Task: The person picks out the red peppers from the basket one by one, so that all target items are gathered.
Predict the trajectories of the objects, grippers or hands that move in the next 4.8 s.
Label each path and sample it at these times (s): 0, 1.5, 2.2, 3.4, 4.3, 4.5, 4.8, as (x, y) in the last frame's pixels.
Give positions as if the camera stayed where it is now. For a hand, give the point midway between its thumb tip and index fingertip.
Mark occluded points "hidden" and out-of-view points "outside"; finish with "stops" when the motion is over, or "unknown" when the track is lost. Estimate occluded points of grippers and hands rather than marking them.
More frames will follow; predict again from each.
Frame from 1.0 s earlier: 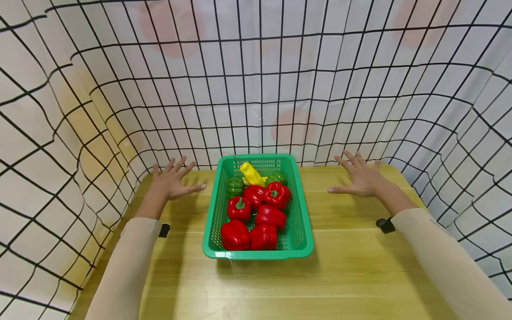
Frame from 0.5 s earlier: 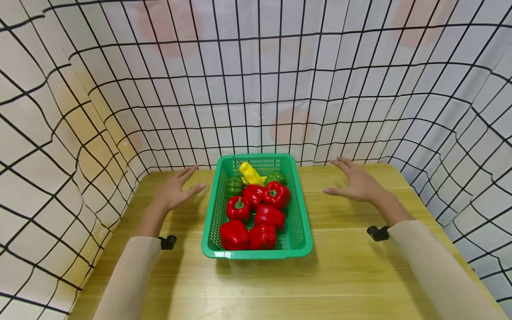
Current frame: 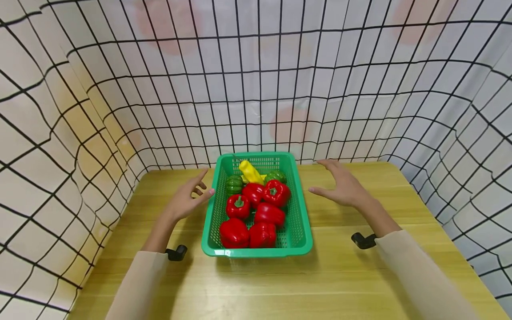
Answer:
red bell pepper: (276, 193) (275, 191) (277, 187) (322, 176) (329, 180) stops
left hand: (215, 179) (224, 188) stops
right hand: (316, 174) (277, 190) (279, 186) (327, 172) (336, 176) stops

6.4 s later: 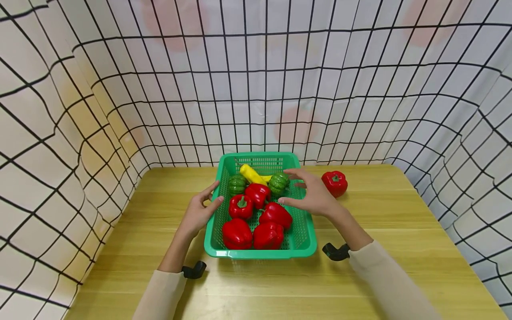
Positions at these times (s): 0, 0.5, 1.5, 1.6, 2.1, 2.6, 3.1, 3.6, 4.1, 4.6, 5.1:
red bell pepper: (276, 216) (276, 216) (274, 216) (273, 215) (271, 211) (275, 201) (291, 191) (319, 182) (356, 176) (368, 177) (362, 183)
right hand: (285, 185) (267, 200) (269, 212) (269, 212) (270, 207) (278, 196) (299, 188) (329, 179) (364, 175) (376, 175) (370, 182)

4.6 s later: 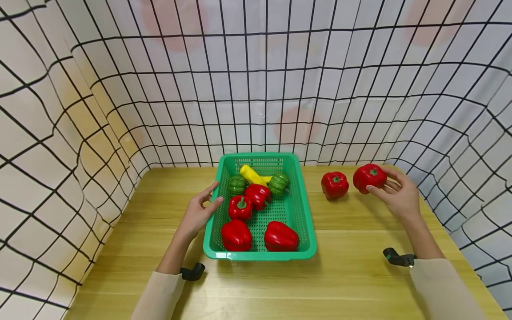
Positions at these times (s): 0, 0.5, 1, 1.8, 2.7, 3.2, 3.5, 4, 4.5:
red bell pepper: (370, 179) (363, 185) stops
right hand: (378, 177) (371, 183) (369, 185) (367, 174) (303, 189) (272, 209) (267, 217) (264, 230) (269, 235)

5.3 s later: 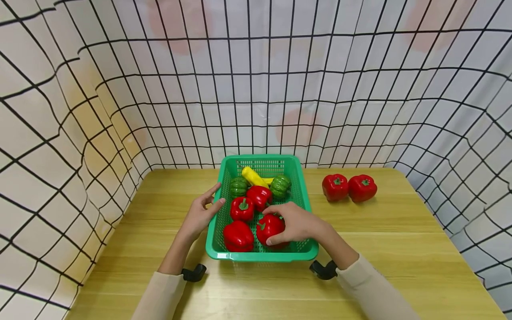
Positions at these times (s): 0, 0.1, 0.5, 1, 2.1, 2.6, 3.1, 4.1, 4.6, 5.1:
red bell pepper: (272, 230) (270, 228) (271, 218) (293, 199) (344, 199) (342, 206) stops
right hand: (267, 226) (267, 225) (270, 215) (297, 197) (348, 197) (348, 202) (349, 204) (343, 191) (311, 186) (288, 186)

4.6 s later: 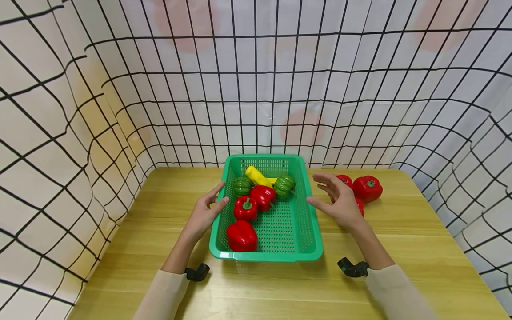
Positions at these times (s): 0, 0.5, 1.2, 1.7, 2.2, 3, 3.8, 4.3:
right hand: (316, 187) (292, 186) (274, 188) (270, 192) (267, 196) (268, 201) (269, 199) (272, 200)

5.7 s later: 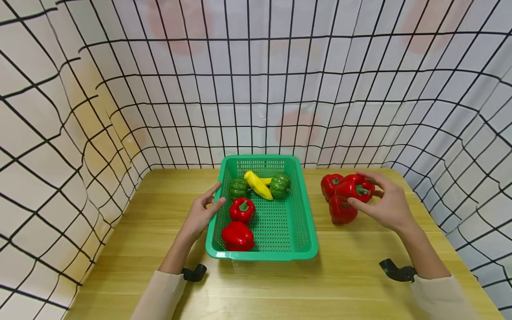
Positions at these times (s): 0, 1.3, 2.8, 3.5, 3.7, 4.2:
red bell pepper: (354, 190) (371, 206) hidden (368, 207) stops
right hand: (355, 185) (371, 199) (338, 180) (281, 187) (274, 192) (270, 185)

